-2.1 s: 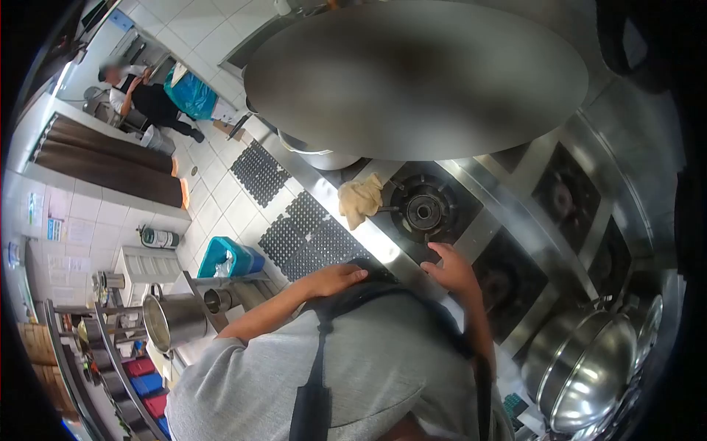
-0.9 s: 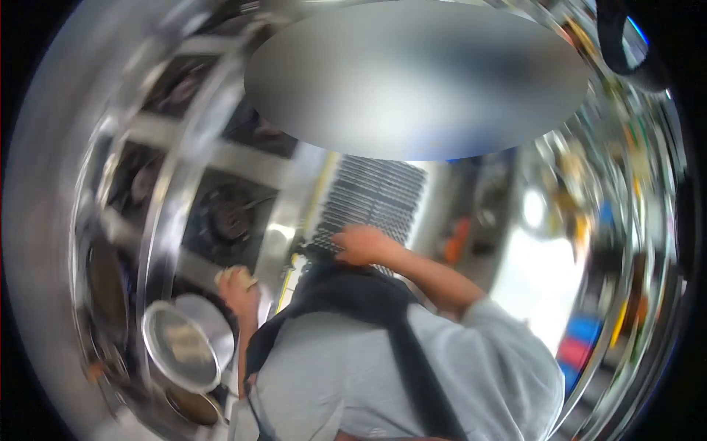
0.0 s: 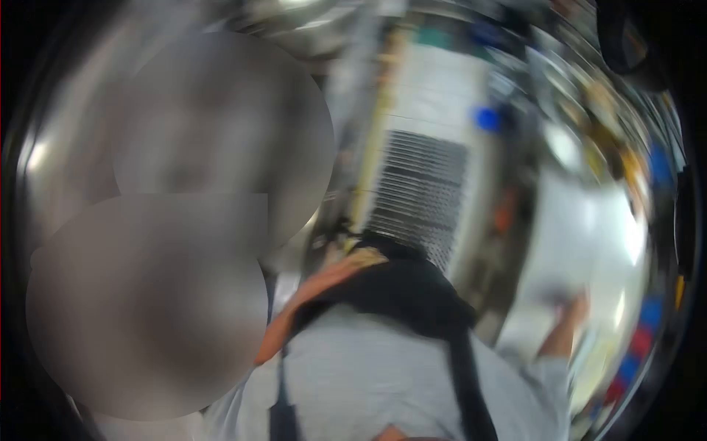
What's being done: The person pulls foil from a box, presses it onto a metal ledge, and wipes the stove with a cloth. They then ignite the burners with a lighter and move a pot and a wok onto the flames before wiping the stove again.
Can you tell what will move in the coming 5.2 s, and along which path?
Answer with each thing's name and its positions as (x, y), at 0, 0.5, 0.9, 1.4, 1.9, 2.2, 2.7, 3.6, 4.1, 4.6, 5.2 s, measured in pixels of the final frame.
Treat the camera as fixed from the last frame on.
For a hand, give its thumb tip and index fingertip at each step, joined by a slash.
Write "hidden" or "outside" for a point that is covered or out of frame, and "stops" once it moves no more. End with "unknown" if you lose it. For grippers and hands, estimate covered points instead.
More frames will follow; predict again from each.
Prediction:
beige cloth: (366, 257) (204, 246) (164, 319) (171, 310) (163, 303) (160, 302) (160, 300) (154, 239) (161, 211) (161, 209) (162, 216)
pink cloth: (537, 274) (441, 210) (140, 231) (174, 232) (145, 203) (141, 214) (147, 220) (148, 149) (163, 131) (164, 131) (174, 120)
two-handled wok of oil: (164, 261) (164, 261) (164, 261) (164, 261) (164, 261) (161, 260) (167, 259) (167, 192) (175, 173) (171, 174) (157, 174)
left hand: (362, 272)/(368, 254) (195, 245)/(204, 233) (157, 329)/(155, 316) (167, 318)/(168, 309) (162, 307)/(167, 307) (161, 305)/(165, 305) (163, 303)/(164, 304) (158, 242)/(159, 244) (167, 214)/(168, 217) (165, 213)/(167, 216) (163, 224)/(170, 222)
right hand: (570, 289)/(579, 282) (475, 185)/(468, 180) (269, 190)/(258, 188) (234, 185)/(239, 193) (147, 190)/(152, 195) (132, 213)/(137, 215) (142, 224)/(146, 221) (144, 153)/(150, 153) (161, 134)/(167, 131) (161, 133)/(167, 131) (180, 109)/(183, 115)

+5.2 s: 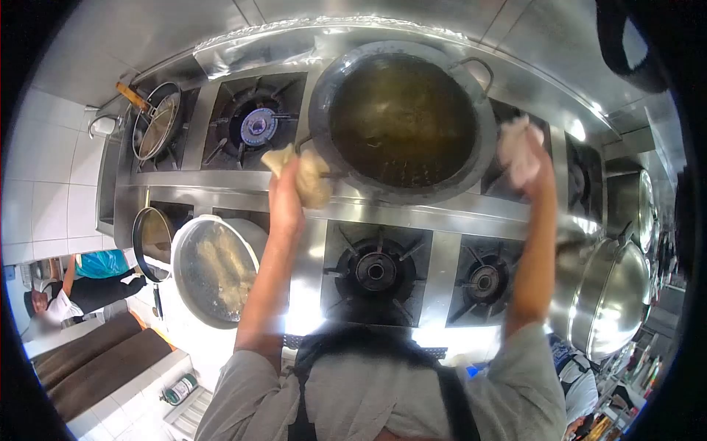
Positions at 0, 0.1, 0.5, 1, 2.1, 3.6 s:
beige cloth: (306, 176) (314, 175) (319, 169) (313, 181) (317, 188) (416, 421)
pink cloth: (518, 151) (503, 176) (484, 181) (481, 182) (464, 199) (406, 435)
left hand: (293, 159)/(302, 155) (306, 158)/(309, 151) (316, 151)/(316, 146) (301, 162)/(303, 154) (309, 171)/(306, 159) (416, 430)/(424, 418)
right hand: (528, 135)/(514, 129) (507, 158)/(497, 158) (486, 160)/(486, 155) (489, 160)/(486, 159) (476, 177)/(473, 172) (431, 423)/(409, 437)

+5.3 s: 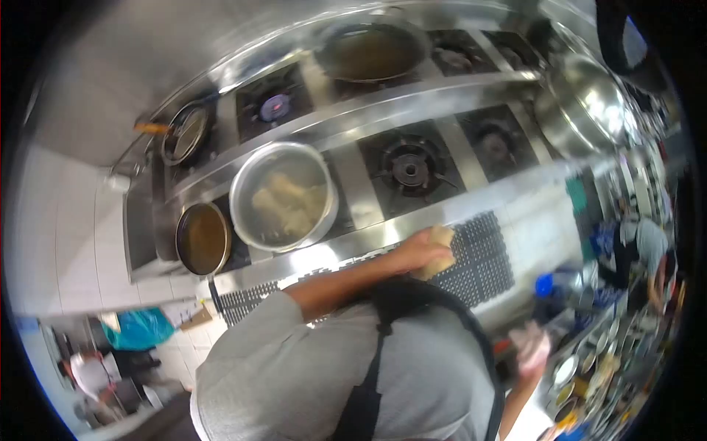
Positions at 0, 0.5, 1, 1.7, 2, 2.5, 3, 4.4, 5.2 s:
beige cloth: (437, 250) (416, 264) (434, 297) hidden hidden hidden hidden hidden (257, 343)
pink cloth: (530, 347) (518, 389) (508, 413) stops
empty dark wok: hidden hidden hidden hidden hidden (418, 250) (457, 285) (275, 190) (236, 102)
left hand: (450, 252)/(450, 238) (427, 264)/(426, 255) (443, 294)/(439, 283) (304, 350)/(299, 346) (282, 370)/(278, 367) (273, 359)/(271, 356) (275, 314)/(275, 313) (276, 329)/(279, 324) (255, 335)/(258, 333)
right hand: (525, 337)/(529, 327) (523, 401)/(521, 405) (539, 357)/(549, 354) (440, 281)/(434, 287) (428, 234)/(424, 236) (431, 264)/(429, 260) (474, 310)/(472, 313) (414, 245)/(407, 242) (257, 130)/(258, 127)

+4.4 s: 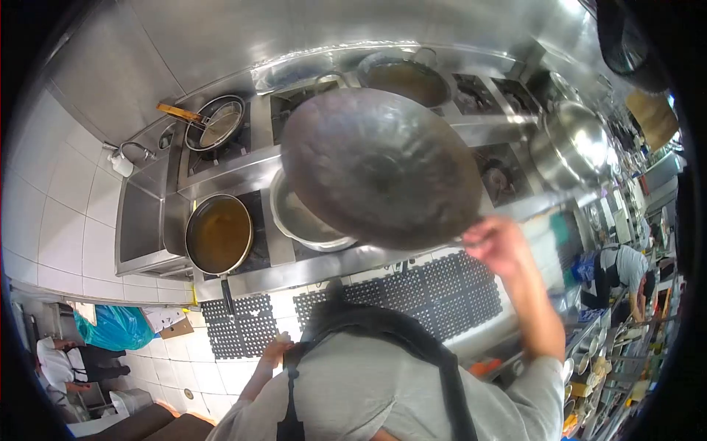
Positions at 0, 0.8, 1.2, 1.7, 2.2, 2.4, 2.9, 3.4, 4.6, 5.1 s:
beige cloth: hidden (267, 355) (266, 285) (277, 156) (289, 147) (287, 149) (282, 147) (284, 147) (411, 259) (402, 231)
empty dark wok: (380, 168) (295, 98) (294, 92) (299, 94) (304, 93) (303, 95) (304, 95) (305, 96) hidden (306, 97)
left hand: (288, 338)/(291, 334) (263, 343)/(265, 343) (269, 325)/(271, 321) (273, 132)/(274, 136) (288, 126)/(286, 130) (285, 130)/(283, 134) (278, 126)/(275, 129) (281, 127)/(278, 130) (418, 252)/(424, 247) (418, 219)/(410, 217)
right hand: (482, 224)/(475, 223) (311, 129)/(311, 128) (320, 110)/(323, 122) (342, 118)/(343, 123) (344, 116)/(345, 117) (342, 117)/(344, 118) (337, 120)/(342, 119) (338, 119)/(341, 120) (449, 281)/(448, 286) (496, 322)/(493, 326)

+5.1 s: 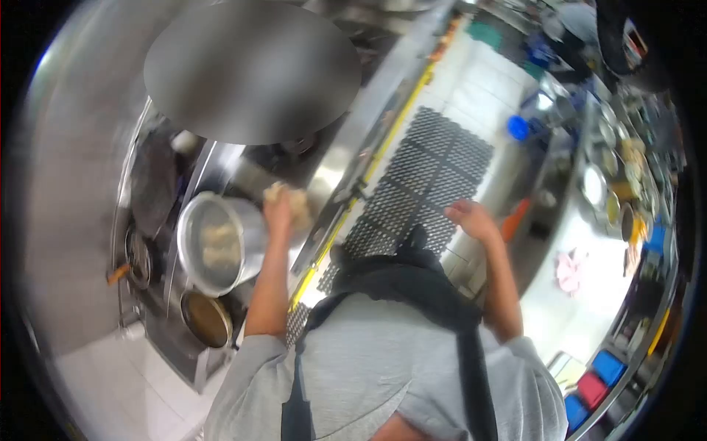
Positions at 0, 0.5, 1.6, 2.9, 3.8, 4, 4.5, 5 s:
yellow long-neck lighter: (658, 329) (658, 329) (576, 81) (225, 105) (298, 125) (274, 134) (317, 114) (381, 74)
left hand: (283, 188)/(282, 188) (380, 171)/(373, 148) (365, 156)/(374, 155) (375, 259)/(378, 253) (333, 250)/(333, 241) (315, 232)/(316, 233) (351, 214)/(356, 212) (367, 149)/(364, 151)
right hand: (447, 211)/(452, 212) (598, 198)/(602, 195) (583, 96)/(580, 80) (222, 103)/(219, 108) (287, 115)/(289, 130) (265, 124)/(267, 137) (318, 106)/(322, 118) (386, 70)/(385, 80)

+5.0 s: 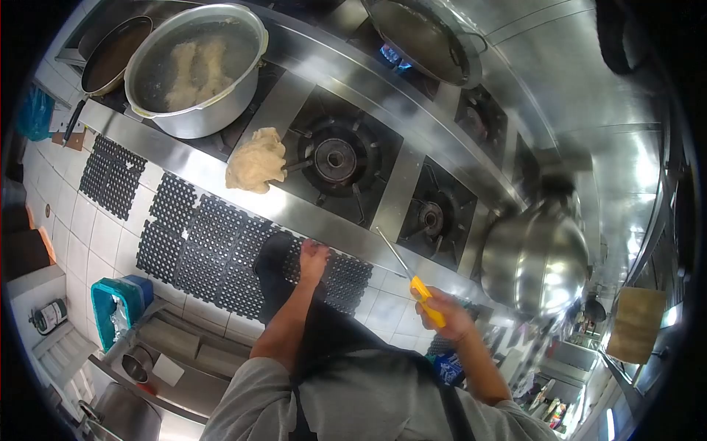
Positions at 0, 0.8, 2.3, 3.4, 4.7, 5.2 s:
yellow long-neck lighter: (425, 299) (423, 302) (419, 303) (407, 305) (408, 295) (430, 327)
left hand: (325, 245)/(321, 241) (315, 240)/(316, 239) (317, 239)/(316, 239) (226, 221)/(229, 220) (215, 194)/(214, 189) (260, 257)/(256, 256)
right hand: (429, 299)/(414, 292) (426, 302)/(413, 294) (422, 303)/(409, 296) (413, 302)/(400, 297) (411, 296)/(399, 289) (442, 325)/(426, 313)

